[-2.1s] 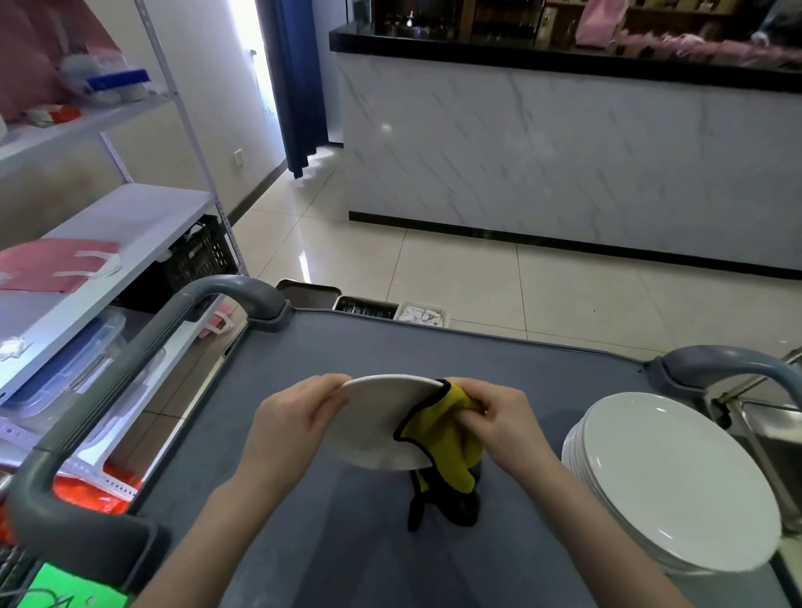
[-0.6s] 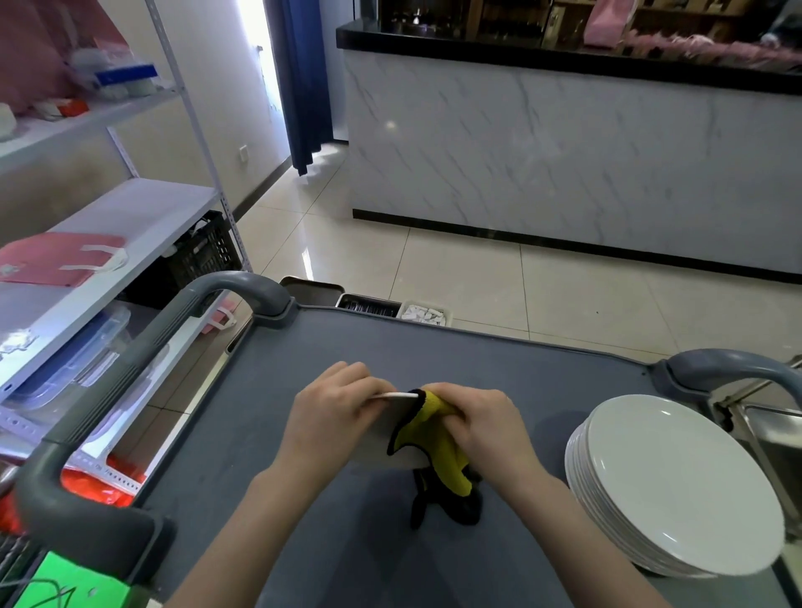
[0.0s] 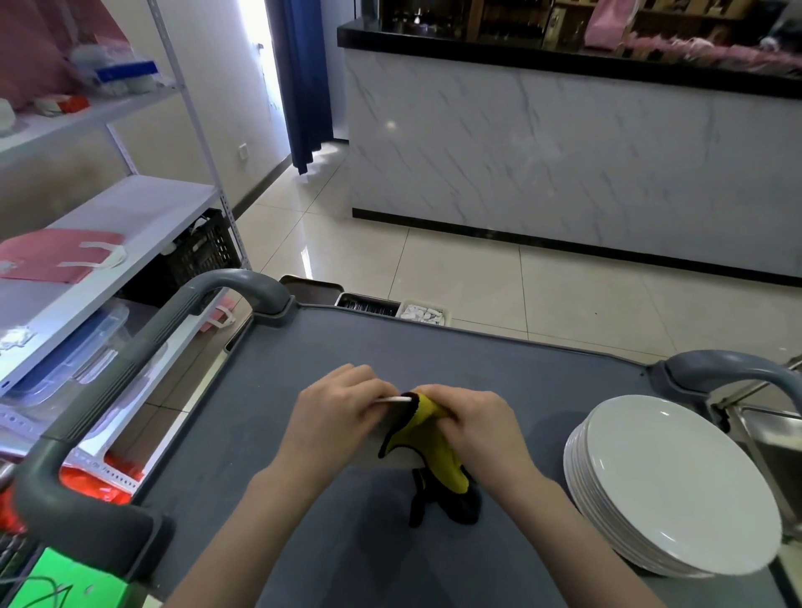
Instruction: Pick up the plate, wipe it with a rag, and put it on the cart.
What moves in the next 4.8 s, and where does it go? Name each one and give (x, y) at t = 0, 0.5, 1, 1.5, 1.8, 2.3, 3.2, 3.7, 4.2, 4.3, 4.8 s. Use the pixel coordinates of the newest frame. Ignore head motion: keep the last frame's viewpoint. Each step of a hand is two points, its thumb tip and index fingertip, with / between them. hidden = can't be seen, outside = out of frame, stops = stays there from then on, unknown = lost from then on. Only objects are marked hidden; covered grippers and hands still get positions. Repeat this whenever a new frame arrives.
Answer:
white plate: (392, 430) (394, 426) (393, 423) (387, 423) (388, 430) (388, 427) (384, 438) (388, 440) (376, 440) (371, 444) (359, 416)
yellow and black rag: (432, 451) (447, 452) (449, 449) (445, 448) (436, 454) (446, 449) (424, 455) (422, 457) (402, 451) (401, 463) (397, 428)
left hand: (393, 400)/(394, 405) (355, 408)/(356, 407) (346, 412)/(350, 410) (344, 414)/(346, 407) (365, 407)/(373, 404) (337, 410)/(341, 409) (377, 401)/(381, 400) (380, 408)/(382, 409) (345, 395)/(353, 416) (347, 418)/(349, 419) (337, 431)/(326, 421)
right hand: (440, 418)/(407, 395) (459, 418)/(430, 399) (471, 416)/(442, 390) (464, 421)/(433, 390) (442, 418)/(409, 398) (465, 420)/(433, 395) (433, 426)/(404, 401) (423, 424)/(394, 405) (426, 445)/(389, 411) (428, 466)/(384, 428) (380, 435)/(349, 387)

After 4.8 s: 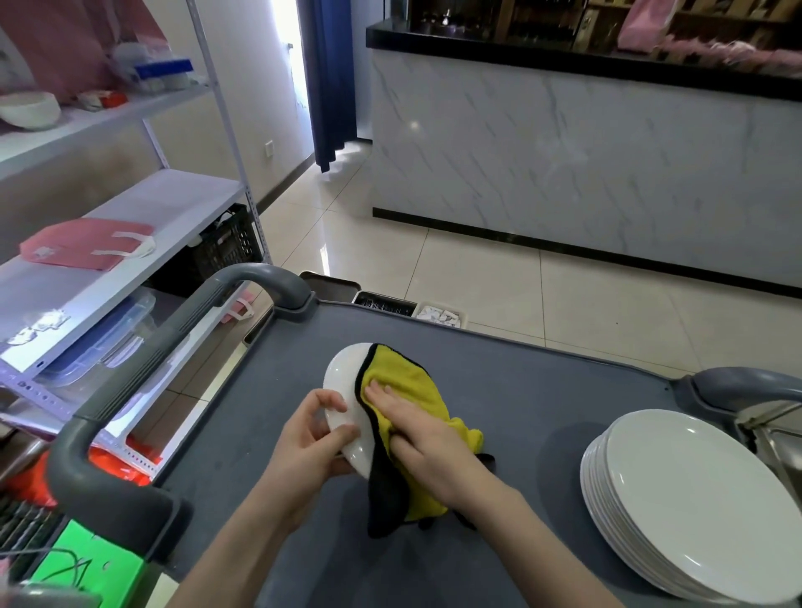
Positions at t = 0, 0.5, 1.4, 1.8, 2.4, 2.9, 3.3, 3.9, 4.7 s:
white plate: (376, 414) (362, 413) (338, 396) (346, 373) (408, 379) (542, 415) (681, 476) (695, 502) (692, 499)
yellow and black rag: (411, 429) (412, 437) (432, 460) (416, 463) stops
left hand: (354, 428)/(344, 417) (336, 425)/(325, 418) (290, 399)/(281, 381) (293, 357)/(293, 363) (347, 368)/(355, 351) (466, 375)/(474, 359) (581, 438)/(594, 421) (606, 465)/(609, 444) (635, 463)/(609, 420)
right hand: (396, 435)/(367, 385) (393, 466)/(364, 416) (397, 470)/(391, 408) (409, 384)/(396, 365) (480, 382)/(467, 382) (629, 434)/(627, 407) (768, 486)/(774, 468) (773, 518)/(779, 491) (762, 494)/(780, 470)

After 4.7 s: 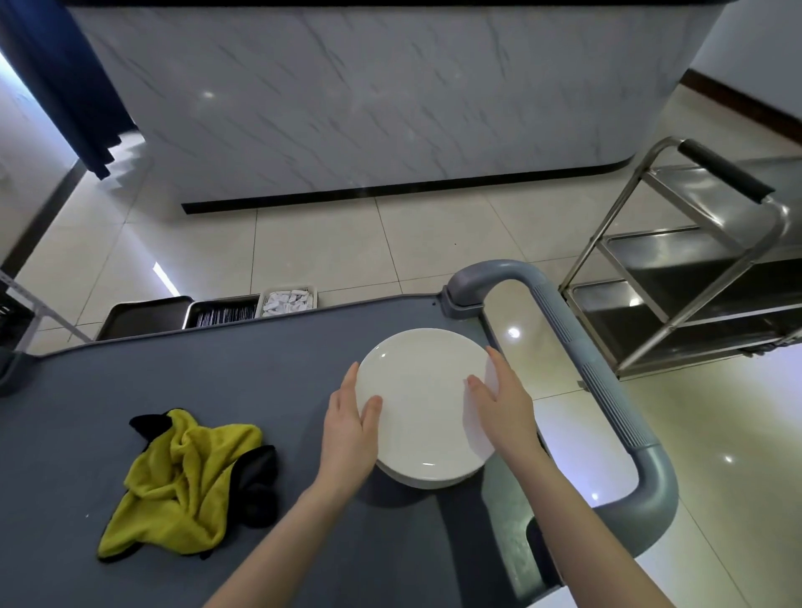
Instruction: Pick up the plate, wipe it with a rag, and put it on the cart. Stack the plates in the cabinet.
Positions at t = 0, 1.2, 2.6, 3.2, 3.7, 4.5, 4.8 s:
white plate: (427, 404) (415, 401) outside hidden hidden hidden hidden
stack of white plates: (427, 411) (415, 404) outside hidden hidden hidden hidden
left hand: (374, 396)/(353, 363) (370, 400)/(352, 362) outside unknown
right hand: (472, 375)/(488, 347) (454, 385)/(458, 354) outside unknown

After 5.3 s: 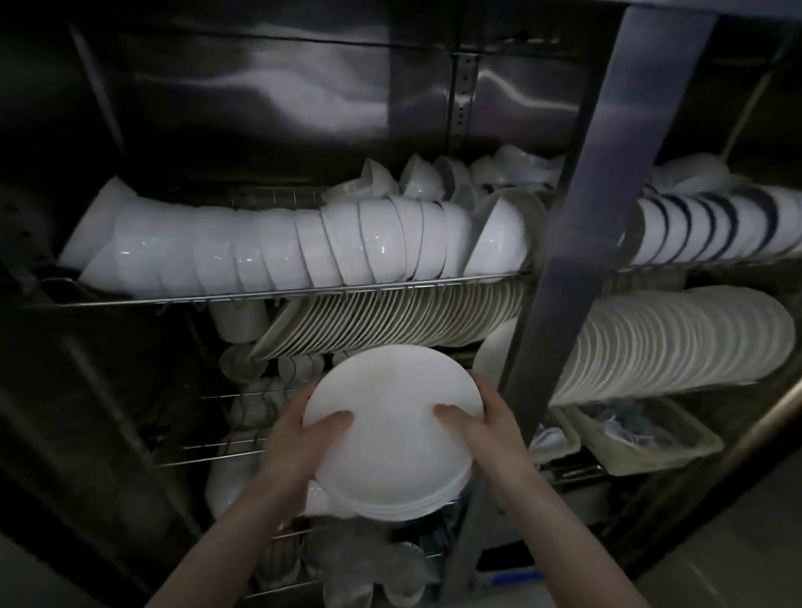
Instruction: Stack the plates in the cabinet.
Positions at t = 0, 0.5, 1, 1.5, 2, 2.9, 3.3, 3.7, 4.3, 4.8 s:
white plate: (393, 425) (409, 378) (434, 372) (444, 368) (445, 368) (426, 379) (424, 380) (424, 381) (415, 384) (410, 380)
stack of white plates: (393, 434) (410, 386) (439, 381) (452, 376) (454, 374) (438, 382) (438, 382) (439, 382) (436, 381) (433, 373)
left hand: (348, 412)/(333, 380) (381, 367)/(366, 349) (406, 370)/(394, 358) (417, 369)/(393, 361) (421, 368)/(396, 365) (398, 375)/(374, 367) (394, 376)/(369, 371) (400, 377)/(376, 368) (398, 373)/(374, 364) (390, 385)/(377, 365)
right hand: (439, 404)/(453, 368) (432, 362)/(460, 328) (453, 354)/(476, 314) (456, 350)/(477, 308) (458, 343)/(468, 303) (443, 355)/(458, 321) (446, 350)/(464, 322) (445, 351)/(465, 326) (434, 362)/(452, 333) (422, 376)/(433, 346)

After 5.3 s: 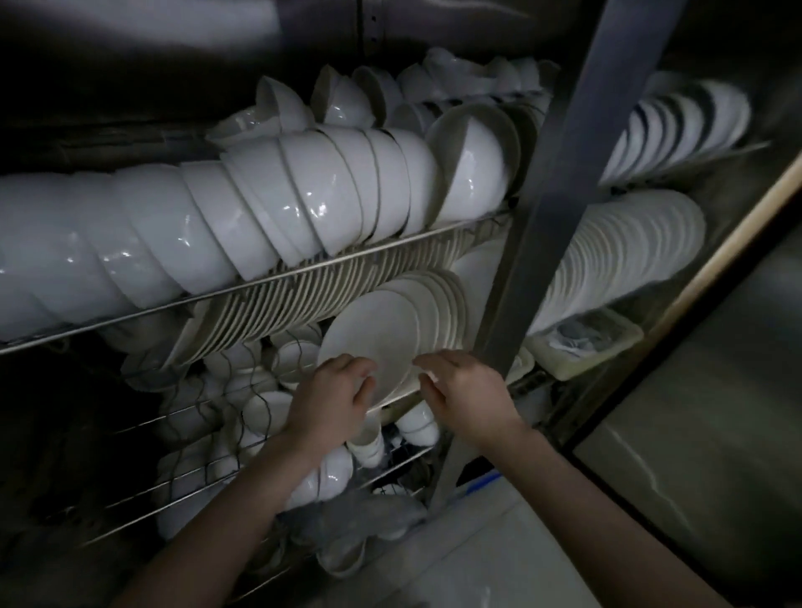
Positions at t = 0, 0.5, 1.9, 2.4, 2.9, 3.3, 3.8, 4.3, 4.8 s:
left hand: (370, 378)/(374, 367) (596, 548)/(582, 547) unknown
right hand: (426, 378)/(417, 362) outside unknown

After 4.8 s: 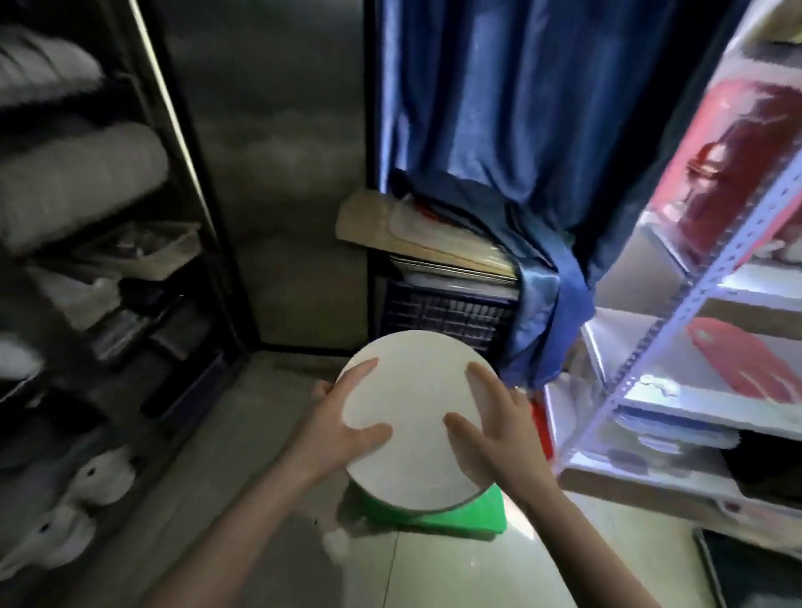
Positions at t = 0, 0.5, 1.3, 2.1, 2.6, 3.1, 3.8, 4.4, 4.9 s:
stack of white plates: (417, 421) (192, 347) outside outside outside outside outside outside outside
left hand: (387, 432)/(378, 358) (163, 354)/(116, 318) outside outside outside outside outside outside outside
right hand: (448, 417)/(469, 361) (211, 317)/(210, 275) outside outside outside outside outside outside outside

